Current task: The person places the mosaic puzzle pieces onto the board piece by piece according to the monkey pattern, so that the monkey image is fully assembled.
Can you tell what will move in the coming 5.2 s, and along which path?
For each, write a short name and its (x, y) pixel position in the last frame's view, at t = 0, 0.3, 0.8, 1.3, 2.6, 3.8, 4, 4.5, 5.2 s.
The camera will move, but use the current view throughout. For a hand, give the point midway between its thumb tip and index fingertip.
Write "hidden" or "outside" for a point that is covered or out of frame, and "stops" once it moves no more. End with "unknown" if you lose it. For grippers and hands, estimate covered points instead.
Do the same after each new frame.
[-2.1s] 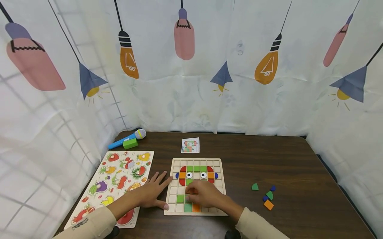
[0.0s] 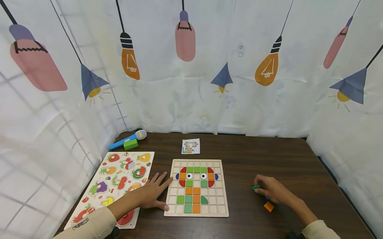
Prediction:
green quarter-circle tile: (256, 188) (245, 184) (214, 184) (190, 191) (182, 192) stops
right hand: (250, 192) (238, 187) (206, 189) (181, 195) (175, 194) (175, 194) (178, 192) (207, 184) (255, 198)

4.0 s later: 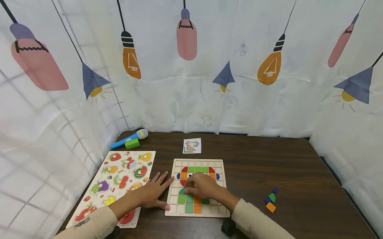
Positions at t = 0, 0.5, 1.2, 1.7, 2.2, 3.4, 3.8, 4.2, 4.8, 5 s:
orange square tile: (271, 207) (271, 207) (271, 207) (270, 206) (270, 206) (238, 204) (203, 203) (184, 208) stops
right hand: (179, 192) (208, 184) (257, 199) (264, 211) (264, 211) (229, 209) (196, 207) (175, 213) stops

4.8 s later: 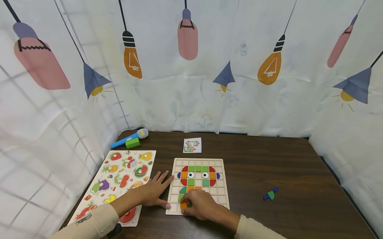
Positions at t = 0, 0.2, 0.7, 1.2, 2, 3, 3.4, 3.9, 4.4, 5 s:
right hand: (174, 212) (176, 211) (176, 211) (176, 211) (204, 200) (265, 201) (267, 199) (267, 199) (266, 199) (257, 197)

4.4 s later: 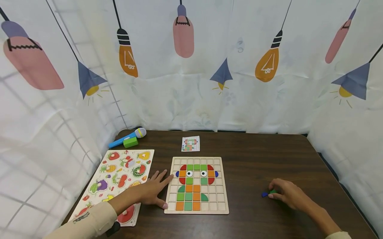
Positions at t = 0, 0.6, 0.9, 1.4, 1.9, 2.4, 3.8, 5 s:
green quarter-circle tile: (272, 193) (263, 191) (254, 191) (219, 195) (185, 200) (173, 206) stops
right hand: (264, 196) (255, 195) (245, 196) (211, 199) (177, 206) (164, 212) (165, 209) (247, 193)

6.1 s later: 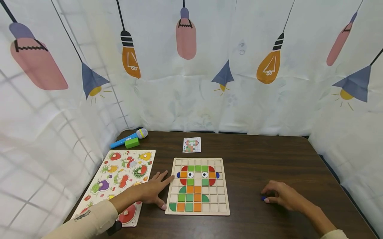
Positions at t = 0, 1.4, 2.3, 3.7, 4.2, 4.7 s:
blue semicircle tile: (263, 197) (252, 196) hidden (173, 198) stops
right hand: (259, 201) (247, 199) (192, 197) (168, 199) (166, 200) (182, 190)

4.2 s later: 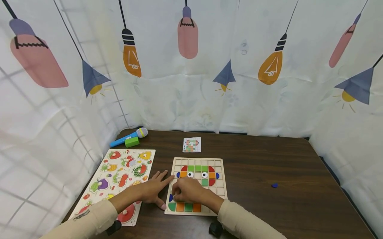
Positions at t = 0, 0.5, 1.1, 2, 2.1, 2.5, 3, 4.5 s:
blue semicircle tile: (275, 186) (275, 186) (275, 186) (276, 186) (277, 186) (278, 182) (261, 178) (180, 187)
right hand: (166, 200) (182, 191) (250, 182) (273, 191) (273, 191) (272, 185) (256, 182) (173, 188)

